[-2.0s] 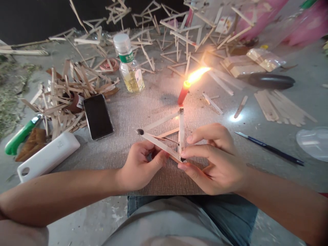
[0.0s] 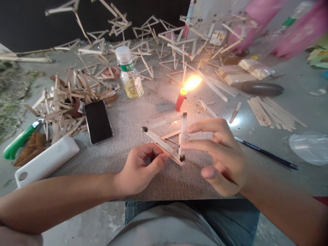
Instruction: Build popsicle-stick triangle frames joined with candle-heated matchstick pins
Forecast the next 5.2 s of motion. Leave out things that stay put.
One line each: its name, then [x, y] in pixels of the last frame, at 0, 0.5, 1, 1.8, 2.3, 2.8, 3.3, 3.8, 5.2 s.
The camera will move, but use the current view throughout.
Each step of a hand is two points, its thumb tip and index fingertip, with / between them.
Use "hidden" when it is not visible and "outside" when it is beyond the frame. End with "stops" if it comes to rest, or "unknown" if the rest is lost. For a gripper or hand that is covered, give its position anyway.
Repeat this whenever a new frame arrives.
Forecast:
right hand: [201, 173]/[182, 148] [204, 175]/[184, 150] [207, 157]/[199, 137] [211, 139]/[210, 133] [201, 145]/[215, 125] [198, 150]/[198, 153] [195, 149]/[186, 153] [209, 144]/[190, 140] [191, 158]/[191, 160]

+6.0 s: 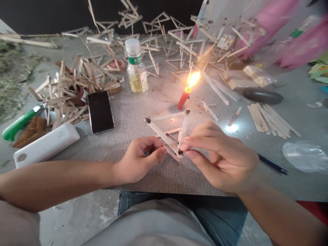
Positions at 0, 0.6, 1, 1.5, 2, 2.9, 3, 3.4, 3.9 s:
left hand: [169, 148]/[160, 158] [168, 148]/[161, 157] [168, 148]/[162, 157] [168, 148]/[162, 157] [164, 145]/[165, 154] [188, 150]/[179, 156] [188, 152]/[180, 156] [193, 155]/[183, 161] [186, 148]/[179, 155]
right hand: [190, 150]/[181, 143] [207, 153]/[193, 148] [199, 158]/[184, 155] [197, 156]/[196, 152] [193, 154]/[193, 158] [197, 151]/[191, 157] [198, 150]/[190, 154] [200, 147]/[195, 144] [202, 146]/[187, 144]

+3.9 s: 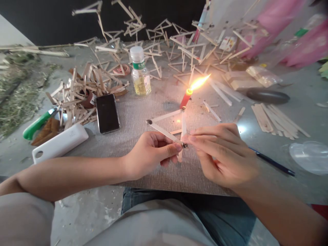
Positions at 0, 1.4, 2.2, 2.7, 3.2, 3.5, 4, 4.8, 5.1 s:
left hand: [187, 146]/[180, 154] [185, 147]/[176, 155] [185, 147]/[174, 156] [186, 147]/[174, 156] [187, 148]/[178, 154] stops
right hand: [202, 144]/[186, 141] [207, 155]/[195, 149] [203, 145]/[196, 151] [204, 150]/[206, 157] [200, 144]/[193, 148] [195, 147]/[203, 144] [194, 147]/[191, 145] [201, 151]/[189, 153] [201, 146]/[206, 148]

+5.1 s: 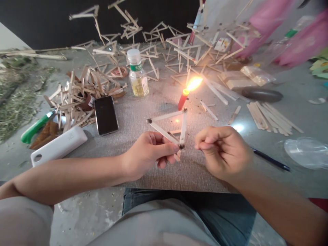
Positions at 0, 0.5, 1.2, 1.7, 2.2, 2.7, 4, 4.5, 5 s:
right hand: [198, 144]/[203, 146] [201, 142]/[196, 149] [193, 141]/[188, 145] [190, 144]/[182, 140] [196, 145]/[187, 142] [204, 144]/[210, 150] [191, 144]/[191, 145] [202, 149]/[186, 148] [199, 151]/[184, 153]

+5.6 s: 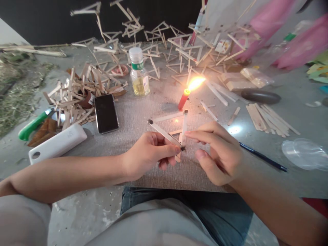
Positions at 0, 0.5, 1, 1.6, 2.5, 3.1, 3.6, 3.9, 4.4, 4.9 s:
right hand: [198, 151]/[184, 136] [197, 145]/[183, 138] [195, 146]/[183, 144] [194, 143]/[181, 140] [191, 145]/[188, 145] [193, 144]/[191, 147] [189, 148]/[190, 152] [192, 144]/[190, 148] [191, 145]/[192, 148] [191, 146]/[191, 150]

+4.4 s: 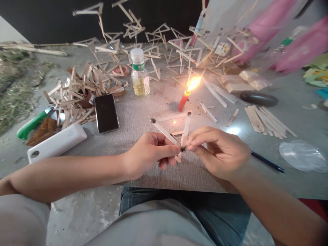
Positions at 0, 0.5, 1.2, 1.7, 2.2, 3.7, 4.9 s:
left hand: [185, 149]/[180, 157] [185, 150]/[179, 158] [185, 148]/[179, 157] [184, 148]/[177, 155] [178, 143]/[176, 151] [179, 143]/[175, 153] [181, 145]/[176, 153]
right hand: [191, 146]/[193, 149] [191, 146]/[191, 150] [193, 142]/[186, 139] [202, 145]/[187, 138] [201, 146]/[189, 136] [187, 149]/[181, 151] [192, 147]/[191, 152]

